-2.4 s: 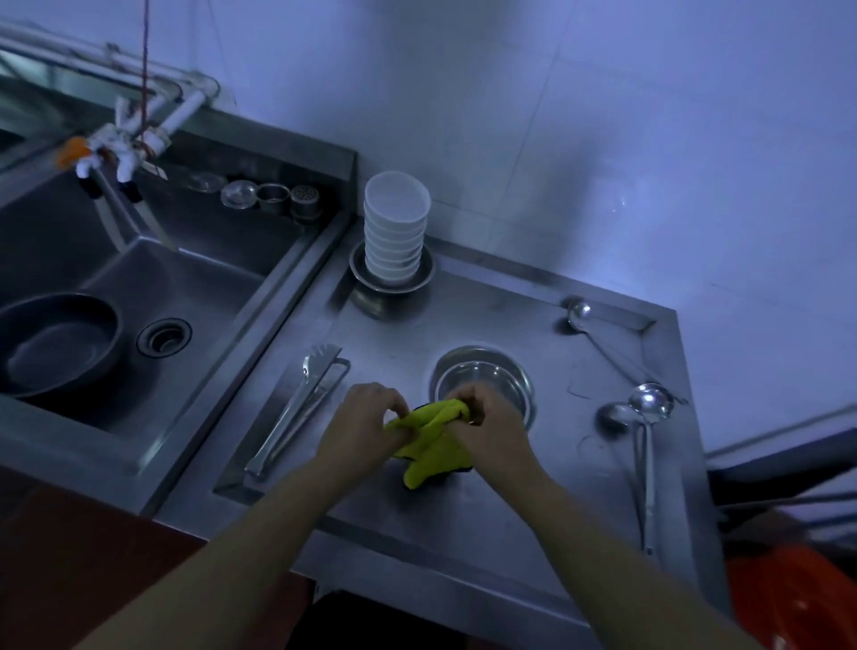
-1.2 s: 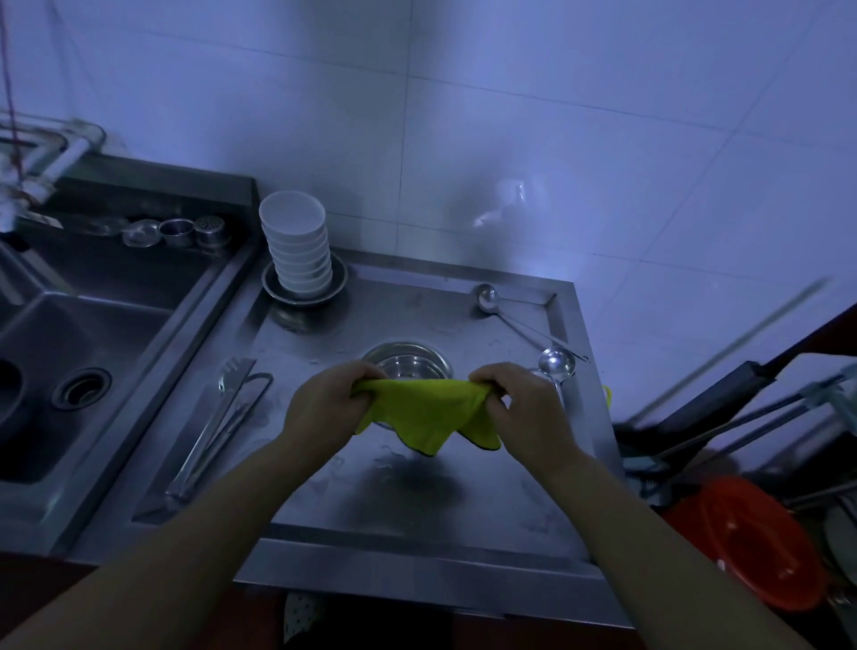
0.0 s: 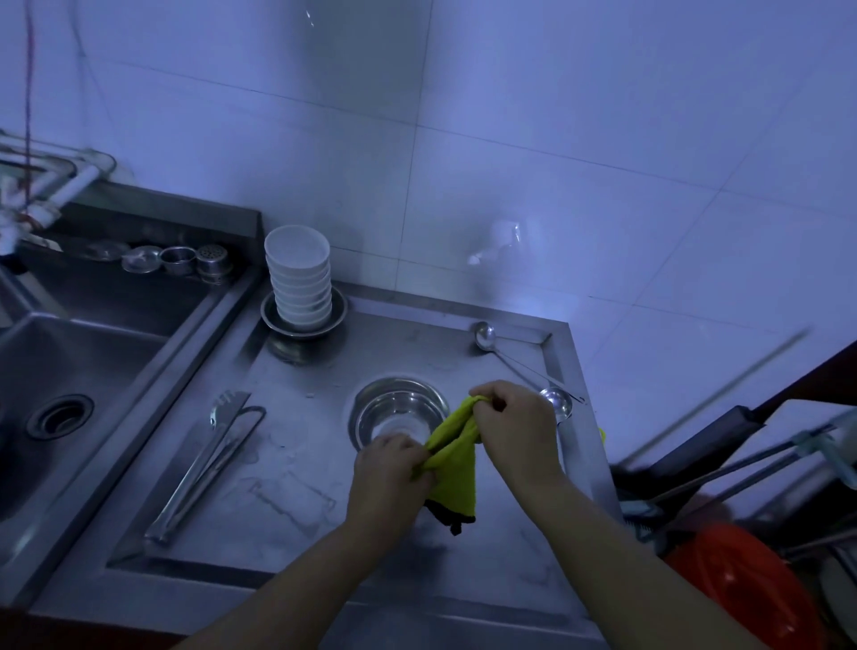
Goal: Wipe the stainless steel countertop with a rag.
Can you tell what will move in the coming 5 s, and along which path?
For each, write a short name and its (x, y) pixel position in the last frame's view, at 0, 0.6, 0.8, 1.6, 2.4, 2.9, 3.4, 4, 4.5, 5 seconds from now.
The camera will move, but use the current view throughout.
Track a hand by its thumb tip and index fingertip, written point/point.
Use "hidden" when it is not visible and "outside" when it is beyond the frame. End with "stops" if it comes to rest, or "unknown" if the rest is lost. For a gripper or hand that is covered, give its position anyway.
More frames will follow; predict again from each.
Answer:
yellow-green rag with black trim: (454, 462) (453, 515) (441, 545) (329, 486) (272, 459) (283, 460) (278, 461) (293, 402) (297, 375) (244, 366)
steel serving tongs: (205, 462) (205, 462) (205, 462) (205, 462) (190, 435) (275, 451) (257, 436) (172, 399) (164, 380) (162, 365)
left hand: (432, 472)/(427, 474) (421, 486)/(445, 477) (407, 486)/(415, 452) (211, 483)/(215, 453) (150, 487)/(146, 467) (227, 462)/(238, 457) (208, 444)/(207, 453) (131, 424)/(139, 417) (135, 396)/(144, 387) (138, 378)/(143, 369)
right hand: (485, 405)/(466, 393) (518, 456)/(521, 469) (504, 488)/(509, 482) (289, 501)/(329, 463) (245, 470)/(277, 420) (364, 495)/(373, 459) (320, 481)/(322, 440) (254, 392)/(309, 364) (258, 366)/(311, 340) (205, 357)/(244, 326)

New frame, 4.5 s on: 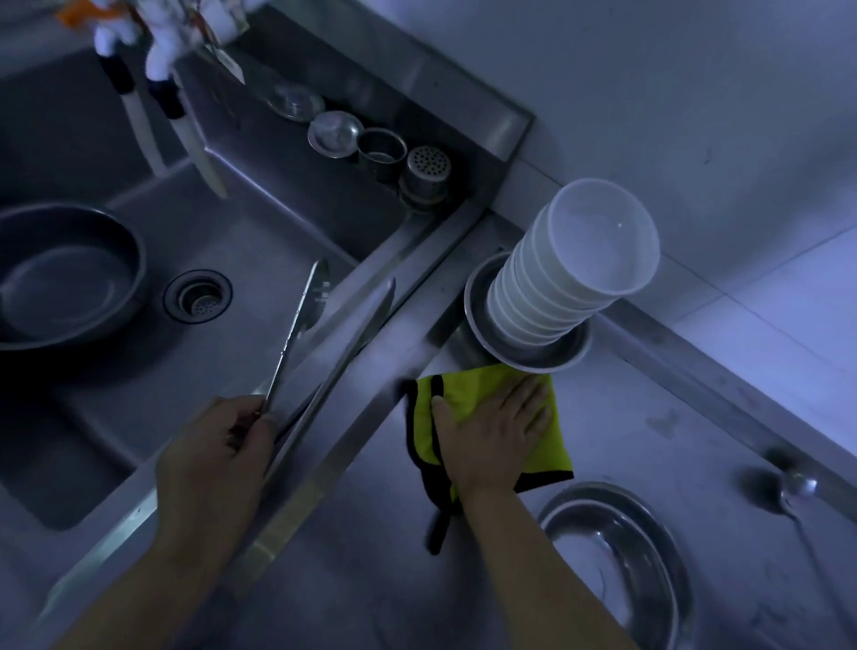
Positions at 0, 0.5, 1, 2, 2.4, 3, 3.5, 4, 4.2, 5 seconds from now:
yellow-green rag with black trim: (485, 432) (418, 385) (385, 398) outside outside (461, 449) (450, 565) outside outside outside
steel serving tongs: (311, 375) (315, 360) (166, 377) (57, 562) (198, 532) (313, 482) (325, 513) (336, 530) (346, 540) (336, 521)
left hand: (265, 419)/(280, 412) (277, 403)/(287, 394) (90, 440)/(100, 429) outside outside/(97, 635) (279, 548)/(299, 548) (269, 585)/(284, 581) (275, 617)/(277, 604) (284, 632)/(278, 622) (280, 625)/(278, 595)
right hand: (438, 396)/(523, 381) (376, 361)/(441, 319) (331, 382)/(385, 331) outside outside/(316, 603) (417, 461)/(445, 389) (393, 567)/(445, 498) outside outside outside/(414, 590)

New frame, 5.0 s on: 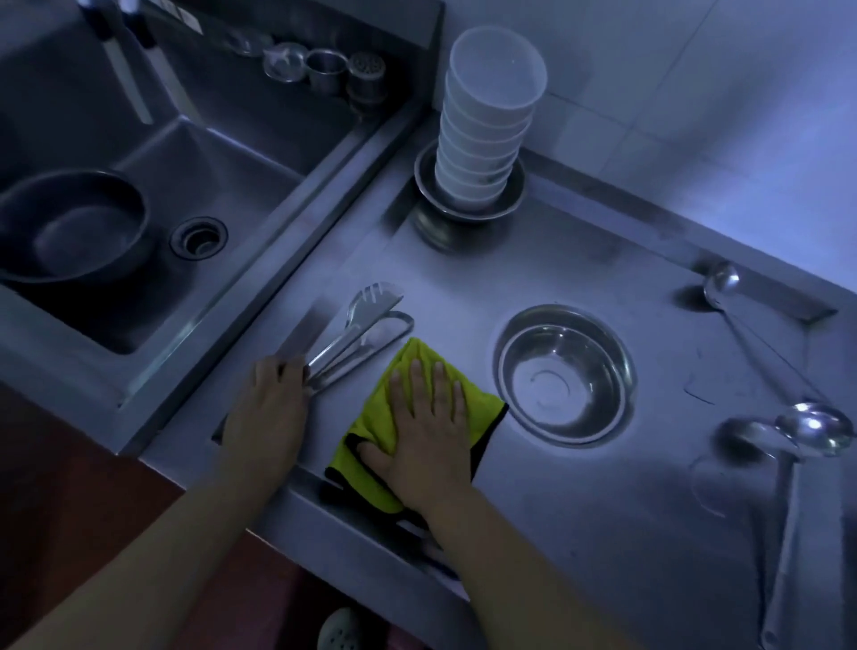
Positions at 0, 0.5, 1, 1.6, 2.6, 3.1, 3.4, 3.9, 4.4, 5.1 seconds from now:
yellow-green rag with black trim: (415, 429) (489, 296) (627, 277) (539, 222) (661, 381) (557, 388) (596, 395) (564, 388) (592, 318) (582, 436)
left hand: (297, 397)/(293, 379) (410, 349)/(385, 315) (513, 320)/(503, 293) (509, 301)/(502, 286) (524, 380)/(526, 368) (519, 407)/(512, 404) (524, 388)/(517, 377) (529, 387)/(521, 373) (530, 392)/(522, 379) (511, 394)/(518, 384)
right hand: (363, 441)/(399, 375) (451, 300)/(475, 254) (593, 268)/(616, 232) (508, 223)/(512, 185) (631, 384)/(645, 343) (537, 392)/(518, 365) (584, 406)/(557, 403) (563, 411)/(535, 406) (590, 355)/(571, 350) (577, 477)/(540, 439)

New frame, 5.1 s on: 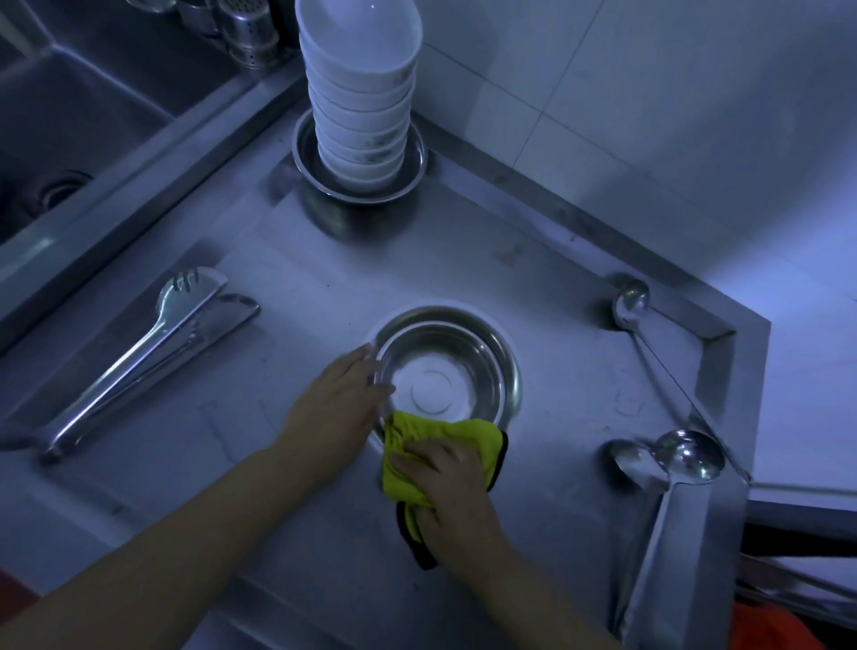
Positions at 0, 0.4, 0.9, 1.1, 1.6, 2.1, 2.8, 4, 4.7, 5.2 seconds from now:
yellow-green rag with black trim: (439, 462) (383, 345) (364, 305) (274, 373) (302, 367) (185, 334) (266, 526) outside (519, 578) (580, 442)
steel serving tongs: (147, 357) (147, 357) (147, 357) (147, 357) (146, 328) outside (171, 354) (173, 371) stops
left hand: (369, 410)/(381, 397) (265, 379)/(276, 367) (110, 439)/(141, 421) (64, 471)/(93, 438) (48, 410)/(34, 419) outside (81, 420)/(73, 427) (139, 543)/(156, 501) (430, 558)/(453, 489) (456, 549)/(478, 475)
right hand: (424, 510)/(394, 463) (372, 354)/(354, 331) (307, 314)/(338, 267) (217, 407)/(240, 341) (252, 385)/(275, 327) (127, 353)/(137, 299) (226, 579)/(208, 524) outside (467, 575)/(485, 507) (545, 442)/(553, 393)

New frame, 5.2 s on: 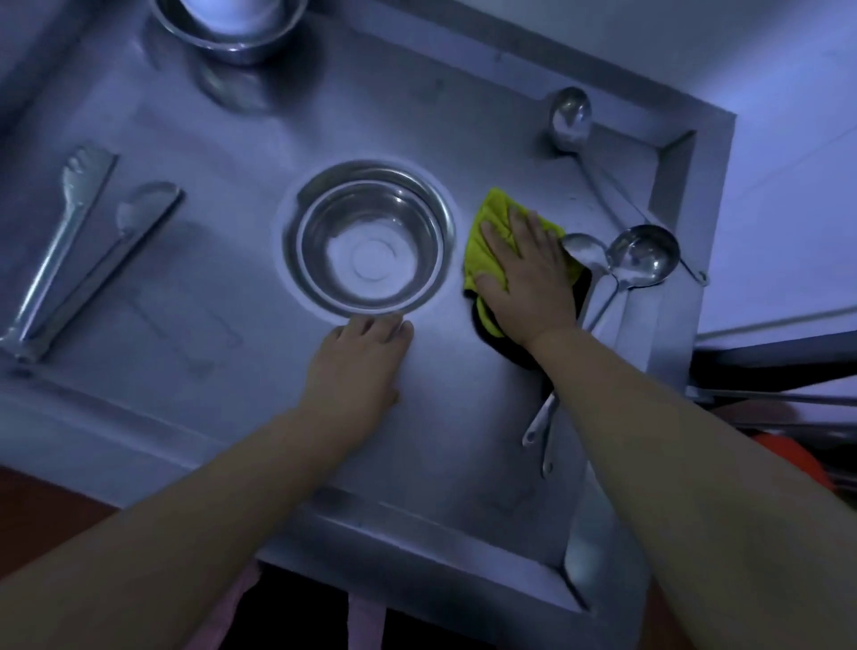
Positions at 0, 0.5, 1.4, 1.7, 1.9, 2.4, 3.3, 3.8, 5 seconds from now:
yellow-green rag with black trim: (520, 268) (453, 374) (596, 502) (627, 427) (642, 387) (628, 318) (518, 322) (584, 421) (669, 290)
steel ladle with thin handle: (616, 185) (616, 185) (616, 185) (616, 185) (616, 185) (616, 185) (616, 185) (616, 185) (624, 158)
shiny steel ladle with flat handle: (603, 311) (603, 311) (603, 311) (603, 311) (611, 268) (505, 256) (396, 240) (461, 320) (437, 364)
small steel ladle: (585, 295) (585, 295) (585, 295) (585, 295) (591, 229) (526, 234) (412, 209) (482, 299) hidden
left hand: (399, 384)/(411, 312) (361, 382)/(346, 346) (493, 406)/(506, 358) (596, 334)/(564, 297) (594, 290)/(566, 280) (498, 270)/(500, 269) (381, 269)/(374, 271) (457, 321)/(462, 322) (598, 159)/(610, 137)
right hand: (481, 273)/(488, 225) (395, 385)/(404, 324) (564, 538)/(559, 485) (605, 452)/(587, 416) (628, 410)/(601, 380) (587, 337)/(582, 277) (474, 336)/(475, 277) (544, 451)/(538, 381) (653, 293)/(624, 270)

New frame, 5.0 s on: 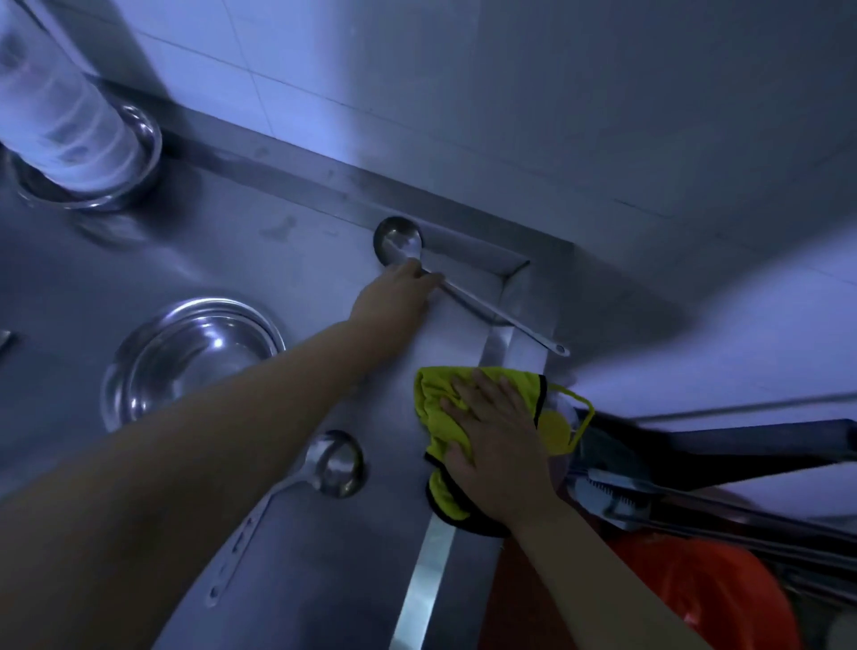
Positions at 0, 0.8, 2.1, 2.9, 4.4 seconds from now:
yellow-green rag with black trim: (478, 436) (474, 322) (392, 256) (423, 439) (419, 520)
steel ladle with thin handle: (458, 288) (306, 214) (249, 227) (231, 322) (290, 439)
left hand: (421, 296)/(437, 271) (266, 225)/(263, 228) (212, 246)/(213, 248) (185, 329)/(203, 319) (257, 547)/(251, 432)
right hand: (453, 443)/(442, 409) (429, 319)/(449, 272) (366, 268)/(357, 226) (381, 431)/(407, 379) (375, 524)/(403, 462)

